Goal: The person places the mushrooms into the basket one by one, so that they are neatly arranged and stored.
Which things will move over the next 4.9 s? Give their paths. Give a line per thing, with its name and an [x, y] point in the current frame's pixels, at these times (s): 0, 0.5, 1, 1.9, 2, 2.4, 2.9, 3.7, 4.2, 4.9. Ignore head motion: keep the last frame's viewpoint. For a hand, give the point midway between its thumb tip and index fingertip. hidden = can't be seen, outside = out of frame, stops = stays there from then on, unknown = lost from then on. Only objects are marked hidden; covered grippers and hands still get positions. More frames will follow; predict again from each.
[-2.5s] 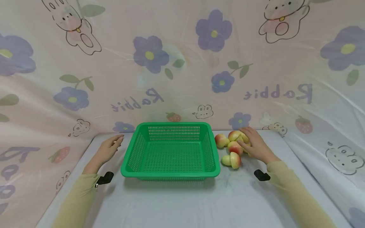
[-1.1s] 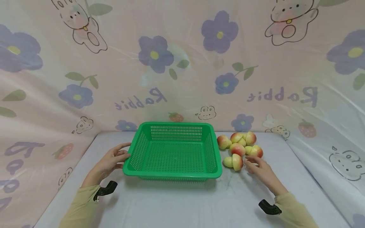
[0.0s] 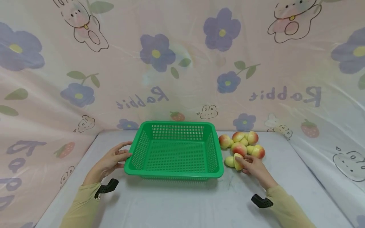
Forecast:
yellow toy mushroom with red cap: [236, 162] [235, 162] [237, 164] [241, 146] [238, 141] [214, 131] [188, 132] [172, 144] [169, 148] [169, 146]
right hand: [242, 159] [241, 160] [241, 162] [247, 143] [243, 139] [217, 129] [189, 131] [172, 141] [169, 144] [170, 141]

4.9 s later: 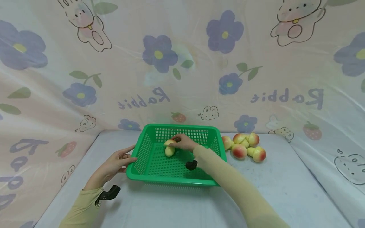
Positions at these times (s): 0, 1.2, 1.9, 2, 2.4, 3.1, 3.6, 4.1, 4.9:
right hand: [171, 143] [172, 142] [173, 141] [173, 140] [176, 135] [186, 128] [202, 125] [228, 124] [267, 139]

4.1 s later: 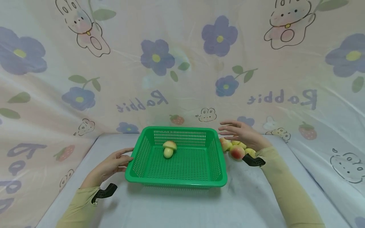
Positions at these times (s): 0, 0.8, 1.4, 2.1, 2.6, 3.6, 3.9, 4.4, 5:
yellow toy mushroom with red cap: [251, 153] [251, 153] [251, 153] [251, 153] [254, 154] [254, 154] [254, 154] [257, 157] [258, 159]
right hand: [225, 126] [263, 140] [272, 148] [265, 151] [260, 151] [259, 152] [261, 153] [262, 155] [264, 157]

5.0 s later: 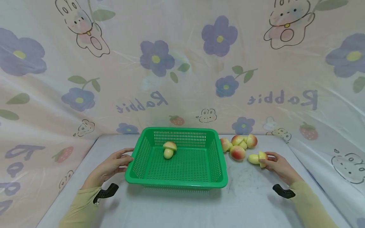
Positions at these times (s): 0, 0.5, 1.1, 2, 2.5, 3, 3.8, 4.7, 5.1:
yellow toy mushroom with red cap: [259, 159] [260, 154] [243, 140] [212, 139] [202, 139] [195, 141] [186, 145] [186, 151] [186, 152]
right hand: [265, 157] [265, 152] [248, 139] [215, 137] [204, 137] [197, 139] [187, 142] [186, 148] [186, 148]

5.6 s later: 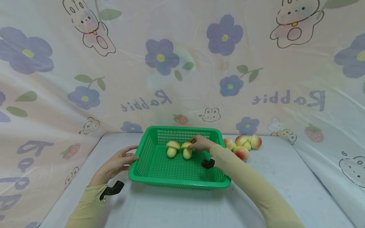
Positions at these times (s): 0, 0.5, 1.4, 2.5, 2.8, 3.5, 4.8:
right hand: [190, 146] [189, 146] [196, 133] [243, 128] [255, 132] [268, 144] [263, 137]

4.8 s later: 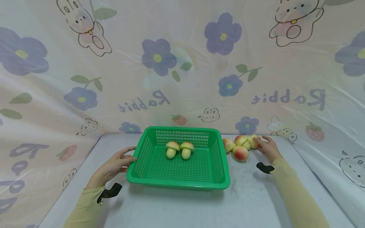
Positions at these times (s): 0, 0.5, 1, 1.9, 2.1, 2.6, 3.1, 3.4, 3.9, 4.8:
yellow toy mushroom with red cap: [253, 142] [252, 142] [253, 142] [262, 149] [263, 152] [261, 154] [259, 149] [256, 147] [248, 144] [224, 145]
right hand: [262, 137] [258, 137] [258, 138] [267, 147] [267, 149] [266, 151] [265, 148] [261, 145] [253, 143] [227, 143]

